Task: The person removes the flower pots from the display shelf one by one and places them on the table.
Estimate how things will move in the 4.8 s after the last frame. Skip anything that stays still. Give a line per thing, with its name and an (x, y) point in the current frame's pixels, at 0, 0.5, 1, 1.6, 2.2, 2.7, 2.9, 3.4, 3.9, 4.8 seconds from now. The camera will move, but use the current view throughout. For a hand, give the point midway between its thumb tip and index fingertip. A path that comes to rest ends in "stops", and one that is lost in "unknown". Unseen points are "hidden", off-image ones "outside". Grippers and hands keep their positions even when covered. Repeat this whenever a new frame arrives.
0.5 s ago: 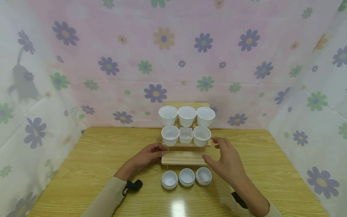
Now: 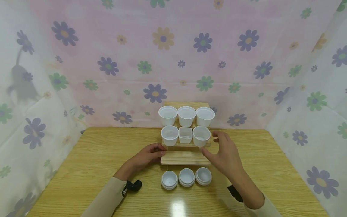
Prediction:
round white plastic pot: (201, 136) (201, 136) (202, 136) (202, 136) (203, 137) (204, 137) (206, 139) (211, 143) (213, 147) (216, 152)
right hand: (203, 142) (202, 136) (199, 136) (198, 137) (199, 138) (201, 138) (202, 140) (208, 144) (210, 149) (213, 154)

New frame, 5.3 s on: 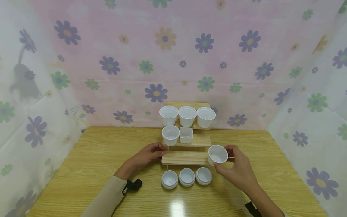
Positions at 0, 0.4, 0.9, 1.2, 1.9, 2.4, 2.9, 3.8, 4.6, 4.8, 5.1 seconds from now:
round white plastic pot: (218, 156) (220, 159) (221, 162) (222, 165) (222, 169) stops
right hand: (215, 157) (217, 161) (219, 164) (220, 165) (218, 171) (219, 172) (219, 174) (217, 166) (213, 153) (210, 150) (206, 146)

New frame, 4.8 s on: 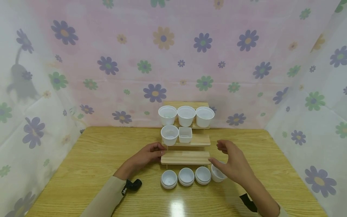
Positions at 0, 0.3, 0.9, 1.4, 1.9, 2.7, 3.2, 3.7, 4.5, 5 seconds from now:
right hand: (209, 150) (205, 146) (199, 140) (193, 138) (189, 135) (185, 134) (184, 133) (183, 133) (185, 134) (187, 137)

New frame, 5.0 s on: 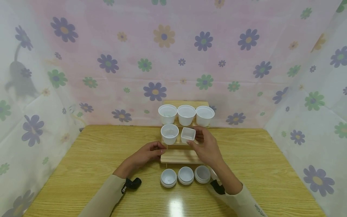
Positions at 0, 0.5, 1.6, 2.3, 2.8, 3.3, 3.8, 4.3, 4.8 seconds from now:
square white plastic pot: (188, 135) (191, 137) (207, 146) (218, 149) (228, 150) (236, 152) (240, 158) (239, 165) (236, 168)
right hand: (186, 136) (189, 138) (207, 148) (217, 150) (226, 151) (234, 153) (237, 161) (236, 168) (234, 171)

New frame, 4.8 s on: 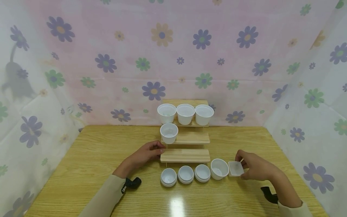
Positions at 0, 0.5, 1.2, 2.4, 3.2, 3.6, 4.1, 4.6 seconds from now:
right hand: (234, 171) (232, 171) (227, 160) (211, 145) (198, 143) (192, 141) (184, 136) (178, 133)

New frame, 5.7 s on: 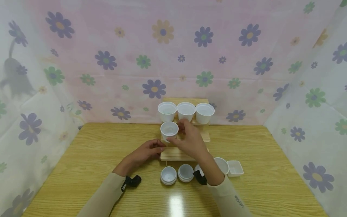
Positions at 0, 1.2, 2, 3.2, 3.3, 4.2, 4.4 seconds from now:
round white plastic pot: (169, 131) (173, 131) (175, 131) (186, 134) (187, 134) (199, 136) (200, 137)
right hand: (168, 132) (169, 132) (172, 131) (181, 134) (183, 134) (194, 136) (196, 137)

